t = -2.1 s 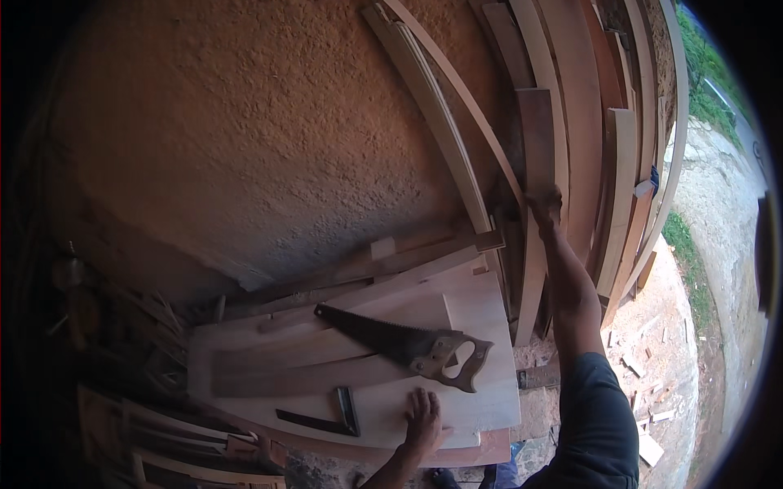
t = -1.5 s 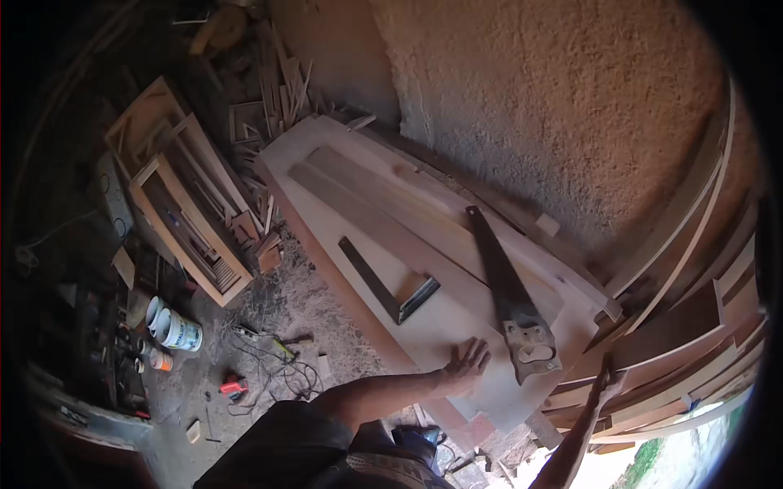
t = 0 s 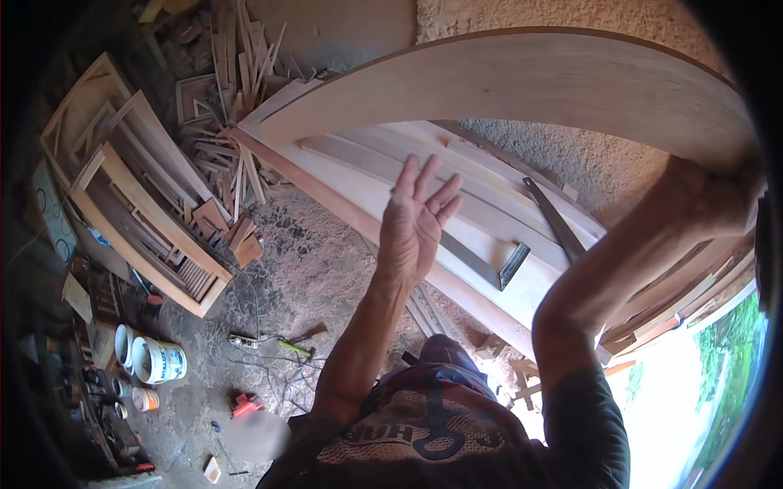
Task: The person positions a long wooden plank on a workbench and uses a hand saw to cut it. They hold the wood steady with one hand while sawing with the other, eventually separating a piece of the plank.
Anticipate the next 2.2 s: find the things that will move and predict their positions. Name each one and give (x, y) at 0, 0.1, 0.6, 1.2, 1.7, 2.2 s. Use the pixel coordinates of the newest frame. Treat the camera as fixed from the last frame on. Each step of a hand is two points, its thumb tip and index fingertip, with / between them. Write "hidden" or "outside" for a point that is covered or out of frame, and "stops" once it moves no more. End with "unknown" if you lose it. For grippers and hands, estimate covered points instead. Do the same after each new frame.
long wide wooden plank: (563, 86) (572, 115) (324, 136) (233, 110) (162, 103) (139, 93)
left hand: (405, 197)/(426, 160) (348, 183)/(385, 135) (163, 221)/(178, 191) (135, 161)/(135, 150) (109, 123)/(98, 132) (116, 88)/(103, 100)

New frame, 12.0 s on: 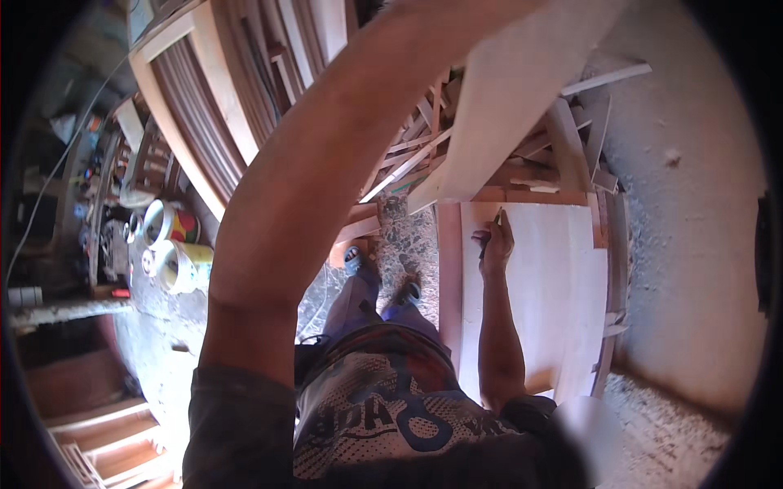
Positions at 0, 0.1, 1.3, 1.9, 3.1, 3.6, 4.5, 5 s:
long wide wooden plank: hidden (539, 63) (554, 59) (545, 67) (535, 50) (534, 58) (547, 50) (618, 10)
green carpenter's pencil: (499, 220) (494, 222) (482, 228) (480, 227) (483, 228) (495, 228) (503, 230) (544, 230)
right hand: (493, 220)/(493, 210) (493, 226)/(493, 214) (475, 216)/(477, 214) (473, 215)/(475, 212) (475, 214)/(476, 212) (486, 212)/(483, 205) (501, 211)/(489, 204) (535, 198)/(558, 184)

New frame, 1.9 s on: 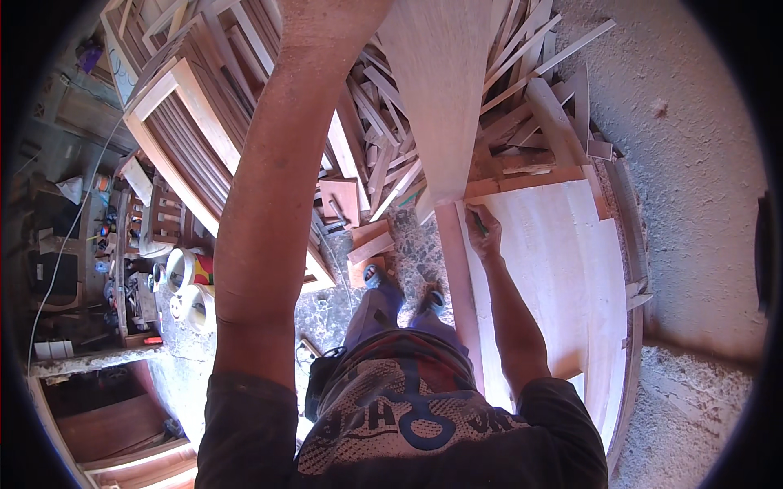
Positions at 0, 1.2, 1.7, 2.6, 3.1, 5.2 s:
long wide wooden plank: (438, 49) (453, 37) (449, 42) (438, 35) outside (575, 257)
green carpenter's pencil: (478, 222) (481, 222) (494, 220) (501, 221) (528, 208) outside
right hand: (470, 212)/(470, 208) (470, 210)/(471, 208) (480, 206)/(477, 200) (494, 202)/(484, 197) (509, 178)/(531, 158) outside

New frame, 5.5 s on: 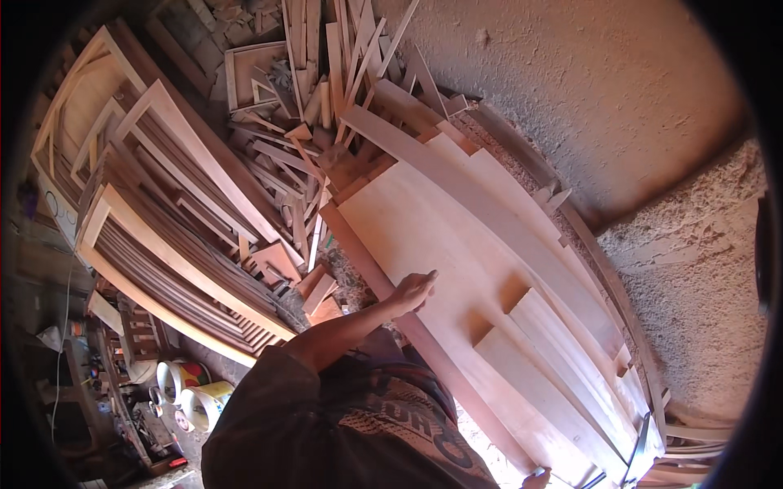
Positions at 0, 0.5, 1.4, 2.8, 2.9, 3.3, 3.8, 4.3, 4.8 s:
metal try square: (591, 482) (603, 457) (301, 275) (272, 287) (271, 289) (279, 289) stops
green carpenter's pencil: hidden hidden hidden (341, 260) (340, 260) (351, 250) (364, 237) (349, 236) (336, 242)
left hand: (434, 272)/(428, 296) (454, 309)/(452, 299) (317, 272)/(316, 276) (316, 256)/(319, 257) (321, 249)/(323, 250) stops
right hand: (543, 460)/(543, 458) (582, 452)/(586, 456) (547, 207)/(552, 207) (351, 257)/(331, 242) (350, 257)/(329, 242) (348, 244)/(342, 226) (355, 234)/(354, 235) (347, 242)/(344, 237) (338, 245)/(337, 236)

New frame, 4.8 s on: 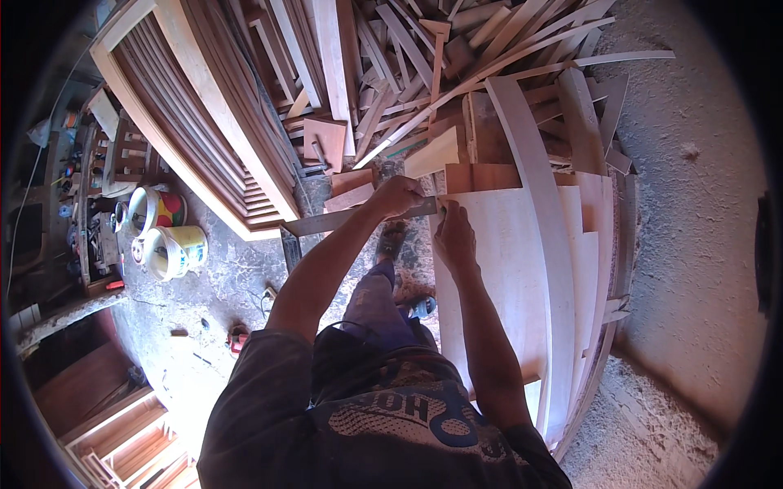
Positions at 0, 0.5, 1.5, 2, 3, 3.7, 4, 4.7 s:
metal try square: (343, 219) (343, 221) (349, 244) (354, 273) (557, 298) (555, 338) stops
green carpenter's pencil: (443, 213) (438, 210) (442, 226) (445, 254) (547, 337) hidden hidden hidden
left hand: (420, 202)/(420, 199) (422, 203)/(422, 199) (429, 222)/(427, 219) (434, 250)/(431, 248) (473, 406)/(491, 407) (432, 349)/(444, 336) (457, 359)/(470, 354) (462, 438)/(480, 437)
right hand: (444, 218)/(448, 207) (439, 210)/(442, 205) (443, 222)/(448, 223) (446, 253)/(451, 254) (531, 338)/(565, 313) (524, 358)/(534, 348) (518, 366)/(535, 364) outside

